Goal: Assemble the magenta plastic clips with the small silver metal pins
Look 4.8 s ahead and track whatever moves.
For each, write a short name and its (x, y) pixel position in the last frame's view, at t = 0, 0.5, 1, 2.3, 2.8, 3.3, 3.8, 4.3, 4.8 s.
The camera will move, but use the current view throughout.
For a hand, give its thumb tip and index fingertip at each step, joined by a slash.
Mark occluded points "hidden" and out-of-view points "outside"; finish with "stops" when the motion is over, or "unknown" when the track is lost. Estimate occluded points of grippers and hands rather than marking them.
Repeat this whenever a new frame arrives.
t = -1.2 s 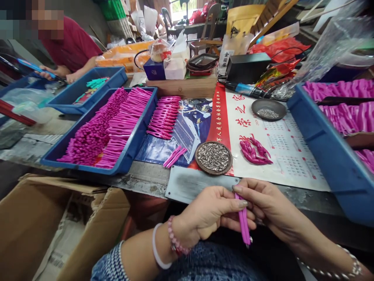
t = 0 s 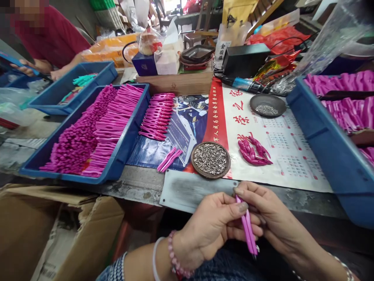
magenta two-legged clip body: (247, 225) (260, 233) (264, 237) (246, 191) (248, 187) (249, 210) (239, 216) (230, 224) (239, 226)
left hand: (248, 203)/(248, 209) (261, 209)/(266, 218) (266, 213)/(273, 231) (252, 200)/(248, 196) (257, 199)/(250, 196) (238, 182)/(258, 195) (237, 191)/(250, 211) (225, 201)/(241, 224) (237, 204)/(248, 223)
right hand: (234, 189)/(246, 203) (245, 194)/(254, 208) (248, 195)/(256, 209) (244, 187)/(245, 196) (245, 186)/(245, 191) (244, 177)/(249, 193) (258, 163)/(256, 172) (261, 146)/(263, 148) (258, 195)/(256, 199)

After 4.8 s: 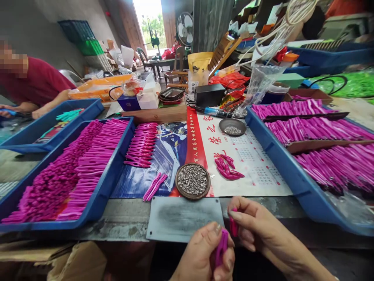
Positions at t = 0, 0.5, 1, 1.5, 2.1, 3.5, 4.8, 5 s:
magenta two-legged clip body: (221, 247) (225, 251) (227, 255) (225, 253) (217, 250) (167, 228) (200, 237) (200, 237)
magenta pointed clip cap: (234, 225) (236, 225) (234, 230) (230, 227) (219, 232) (170, 205) (202, 214) (203, 214)
left hand: (217, 224)/(229, 242) (219, 227)/(234, 246) (224, 231)/(236, 253) (220, 229)/(233, 250) (213, 224)/(226, 240) (163, 208)/(178, 212) (197, 212)/(209, 227) (198, 213)/(205, 226)
right hand: (230, 211)/(233, 216) (231, 209)/(233, 214) (229, 212)/(230, 220) (227, 212)/(227, 220) (215, 213)/(220, 228) (192, 180)/(192, 186) (203, 211)/(207, 219) (206, 214)/(208, 224)

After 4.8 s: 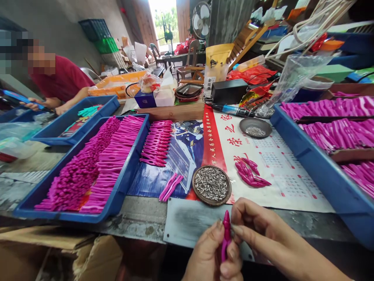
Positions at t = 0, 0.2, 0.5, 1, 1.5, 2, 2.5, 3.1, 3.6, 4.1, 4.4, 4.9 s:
magenta two-legged clip body: (225, 248) (225, 248) (224, 247) (223, 251) (228, 264) (239, 271) (240, 256) (242, 252) (248, 256) (245, 250) (247, 251) (248, 255)
magenta pointed clip cap: (227, 222) (227, 222) (225, 220) (226, 223) (233, 234) (244, 240) (242, 230) (245, 226) (250, 231) (245, 227) (247, 225) (248, 228)
small silver metal pin: (232, 225) (231, 225) hidden hidden hidden hidden hidden hidden hidden hidden (260, 227) (254, 230)
left hand: (222, 220)/(234, 237) (222, 221)/(229, 236) (223, 224)/(228, 240) (221, 222)/(229, 244) (226, 235)/(235, 247) (236, 240)/(248, 247) (237, 229)/(246, 237) (238, 222)/(251, 249) (243, 226)/(254, 262) (240, 221)/(248, 259) (243, 225)/(253, 247) (241, 226)/(252, 251)
right hand: (231, 222)/(235, 231) (232, 224)/(235, 236) (233, 231)/(229, 241) unknown

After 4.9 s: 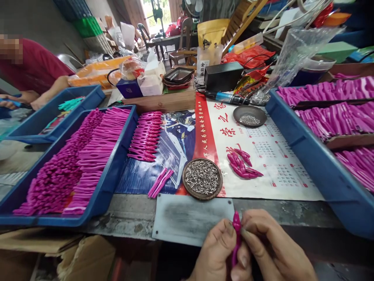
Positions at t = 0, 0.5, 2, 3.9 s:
magenta two-legged clip body: (236, 251) (241, 271) (207, 252) hidden
magenta pointed clip cap: (237, 223) (245, 240) (210, 225) hidden
small silver metal pin: (242, 226) (236, 230) hidden hidden
left hand: (230, 222)/(240, 246) (238, 243)/(252, 257) (206, 223)/(214, 256) unknown
right hand: (247, 229)/(246, 240) (241, 240)/(235, 236) (227, 227)/(221, 233) (159, 128)/(160, 130)

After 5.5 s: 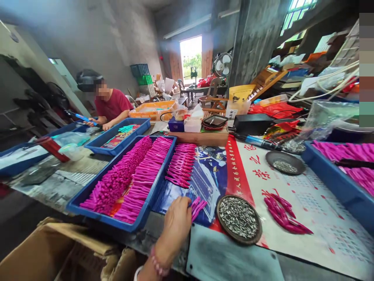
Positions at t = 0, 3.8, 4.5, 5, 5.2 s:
magenta two-legged clip body: (193, 205) outside outside outside outside
left hand: (186, 206)/(191, 205) outside outside outside outside

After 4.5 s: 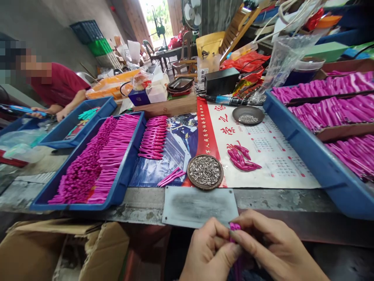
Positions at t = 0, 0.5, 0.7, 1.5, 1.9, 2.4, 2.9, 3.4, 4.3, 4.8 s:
magenta two-legged clip body: (236, 248) (241, 252) (243, 244) (232, 211) (234, 198) (234, 200) (243, 214) (245, 219) hidden hidden
left hand: (243, 241)/(233, 245) (252, 234)/(239, 233) (250, 225)/(238, 221) (242, 207)/(235, 206) (241, 206)/(236, 206) (241, 209)/(236, 209) (250, 199)/(244, 198) (234, 194)/(244, 203) unknown
right hand: (231, 229)/(232, 240) (228, 218)/(242, 229) (226, 204)/(238, 216) (225, 194)/(233, 204) (230, 196)/(230, 200) (232, 200)/(235, 207) (232, 184)/(242, 193) (231, 185)/(240, 197) (240, 145)/(242, 145) (237, 134)/(240, 136)

